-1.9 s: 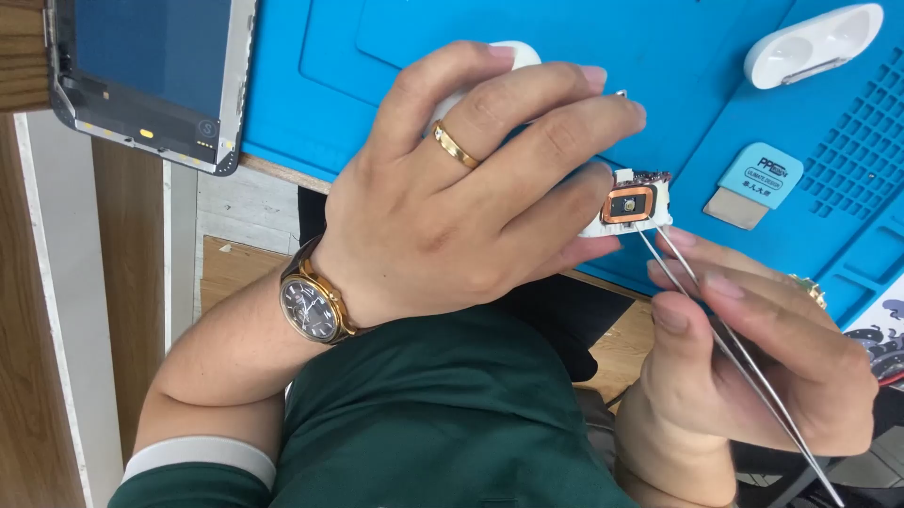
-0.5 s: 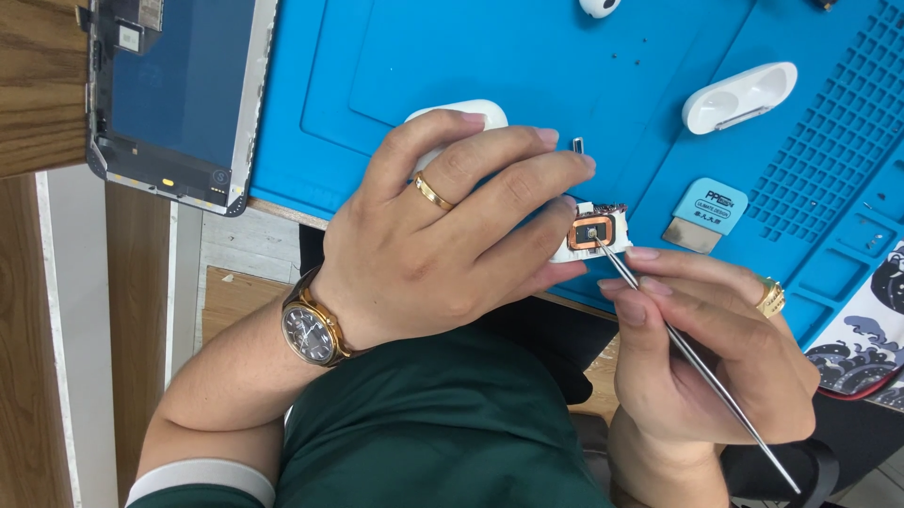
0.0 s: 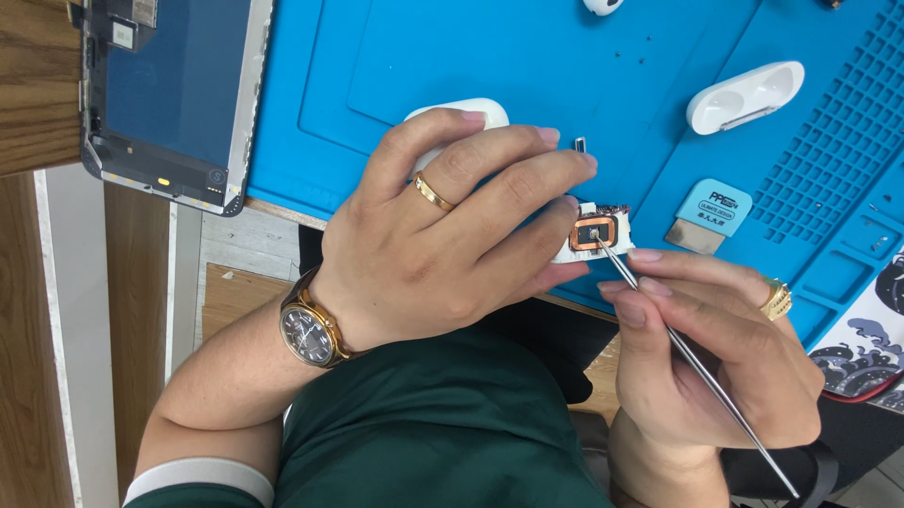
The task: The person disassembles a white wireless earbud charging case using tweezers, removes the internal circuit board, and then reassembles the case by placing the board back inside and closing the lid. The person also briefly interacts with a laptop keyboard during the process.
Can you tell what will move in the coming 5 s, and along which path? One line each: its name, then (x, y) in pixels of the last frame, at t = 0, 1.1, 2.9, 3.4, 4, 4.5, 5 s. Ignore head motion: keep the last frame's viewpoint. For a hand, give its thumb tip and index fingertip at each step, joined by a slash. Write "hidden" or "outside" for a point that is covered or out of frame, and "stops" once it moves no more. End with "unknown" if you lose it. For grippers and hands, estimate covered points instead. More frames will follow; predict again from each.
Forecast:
white earbud case inner assembly with circuit board: (595, 234) (608, 247) (591, 248) (585, 231) (568, 255) (564, 255) (561, 258)
metal tweezers: (698, 367) (770, 389) (701, 314) (703, 302) (685, 318) (722, 317) (653, 398)
left hand: (600, 251)/(555, 214) (606, 251)/(605, 226) (540, 354)/(540, 291) unknown
right hand: (619, 286)/(646, 289) (767, 364)/(773, 310) (605, 256)/(643, 258) (601, 250)/(647, 244) (592, 270)/(621, 268) (664, 268)/(660, 258) (587, 361)/(622, 340)

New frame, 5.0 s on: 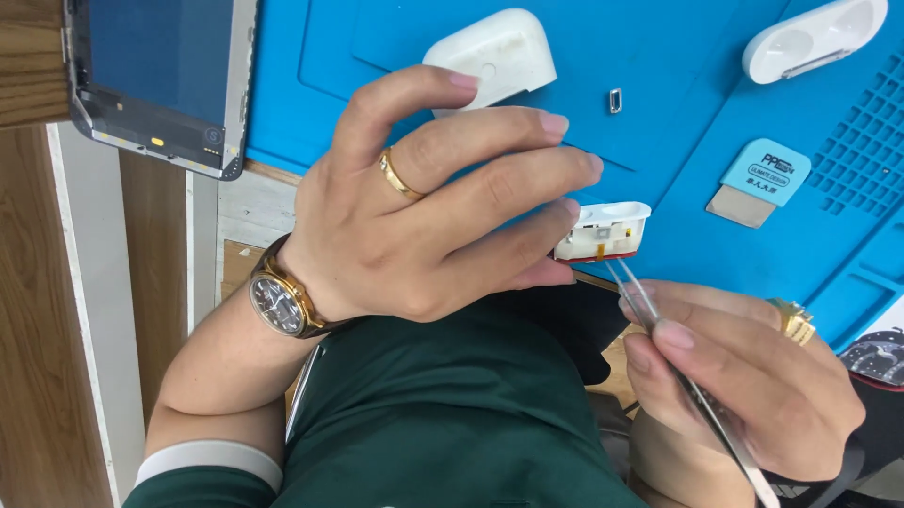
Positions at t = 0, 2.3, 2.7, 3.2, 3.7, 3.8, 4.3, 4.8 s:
white earbud case inner assembly with circuit board: (600, 233) (622, 312) (657, 274) (645, 248) (640, 243) (639, 247) (641, 251) (651, 254)
metal tweezers: (695, 388) (724, 412) (774, 420) (746, 382) (745, 380) (753, 398) (728, 400) (726, 401)
left hand: (599, 276)/(559, 209) (594, 307)/(558, 269) (635, 295)/(603, 232) (638, 265)/(575, 222) (610, 225)/(569, 227) (615, 229)/(575, 223) (626, 241)/(610, 202) (650, 205)/(647, 228)
right hand: (619, 347)/(661, 324) (676, 360)/(682, 345) (712, 341)/(715, 323) (697, 327)/(716, 305) (693, 337)/(718, 314) (698, 350)/(723, 325) (648, 370)/(682, 332) (641, 357)/(680, 334)

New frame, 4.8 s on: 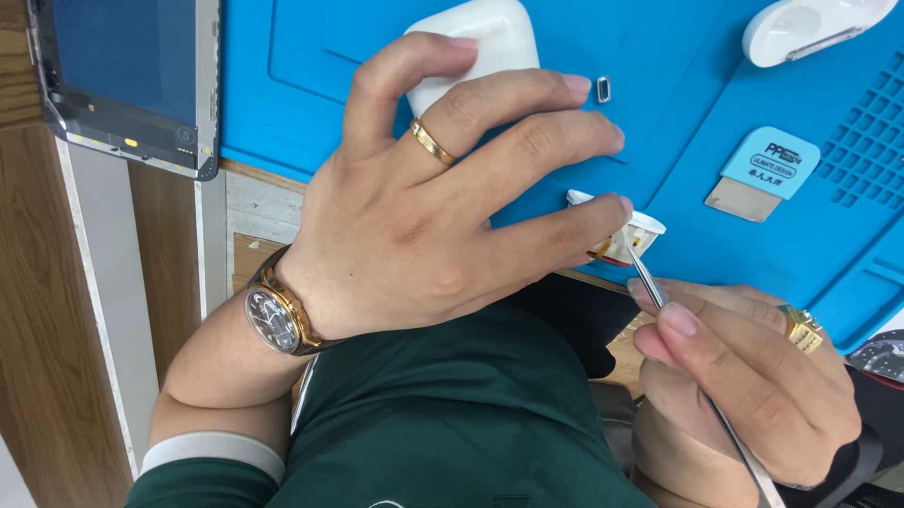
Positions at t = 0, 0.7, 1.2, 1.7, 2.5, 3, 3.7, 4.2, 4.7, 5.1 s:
white earbud case inner assembly with circuit board: (617, 231) (611, 229) (612, 230) (607, 228) (615, 221) (598, 213) (570, 169) (564, 174) (578, 183) (589, 183)
metal tweezers: (705, 384) (711, 374) (723, 387) (707, 379) (702, 371) (666, 352) (650, 337) (651, 332) (654, 343) (658, 331)
left hand: (615, 180)/(614, 204) (607, 189)/(600, 203) (613, 191)/(609, 199) (621, 227)/(596, 209) (592, 206)/(577, 223) (587, 161)/(590, 157) (552, 160)/(600, 103) (531, 172)/(592, 116) (558, 178)/(597, 128) (580, 180)/(588, 160)
right hand: (622, 340)/(659, 316) (629, 338)/(668, 301) (651, 327)/(694, 316) (628, 326)/(664, 303) (633, 314)/(653, 297) (619, 324)/(649, 286) (606, 355)/(632, 296) (614, 329)/(643, 304) (601, 353)/(641, 304) (606, 354)/(650, 301)

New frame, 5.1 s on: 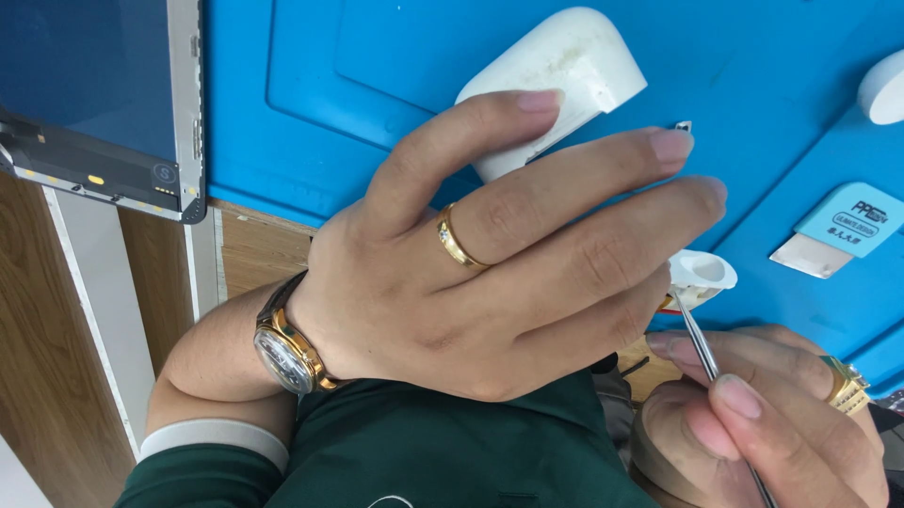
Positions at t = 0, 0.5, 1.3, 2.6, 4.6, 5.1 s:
white earbud case inner assembly with circuit board: (692, 279) (686, 289) (798, 341) (731, 372) (672, 297) (723, 377)
metal tweezers: (729, 416) (708, 422) (732, 448) outside stops
left hand: (689, 284)/(684, 239) (679, 281)/(683, 233) (746, 360)/(834, 368) (695, 416)/(705, 376) (627, 379)/(654, 311) (689, 435)/(693, 376)
right hand: (652, 412)/(715, 372) (641, 420)/(677, 367) (755, 441)/(793, 423) unknown

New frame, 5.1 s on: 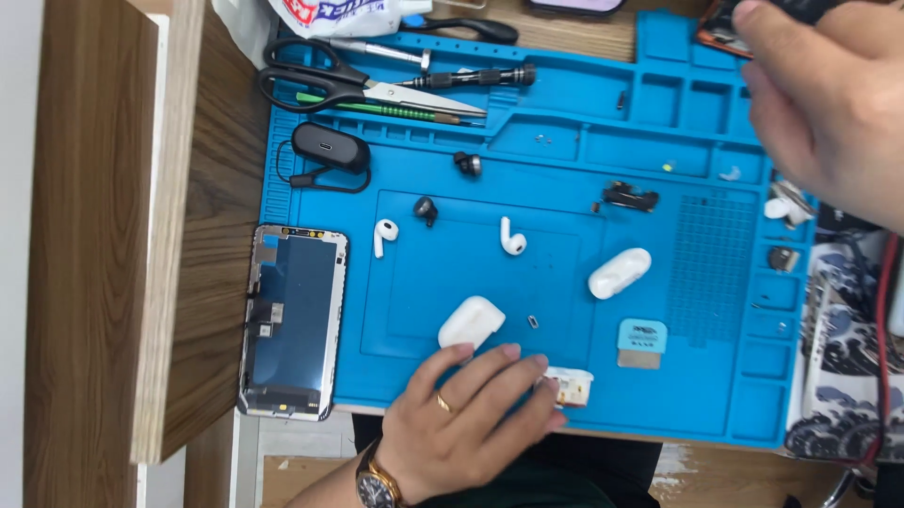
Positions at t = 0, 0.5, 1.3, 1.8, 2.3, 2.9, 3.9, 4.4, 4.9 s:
white earbud case inner assembly with circuit board: (566, 387) (580, 407) (578, 393) stops
left hand: (567, 421)/(555, 390) (560, 420)/(592, 403) (576, 432)/(569, 408) (579, 430)/(568, 407) stops

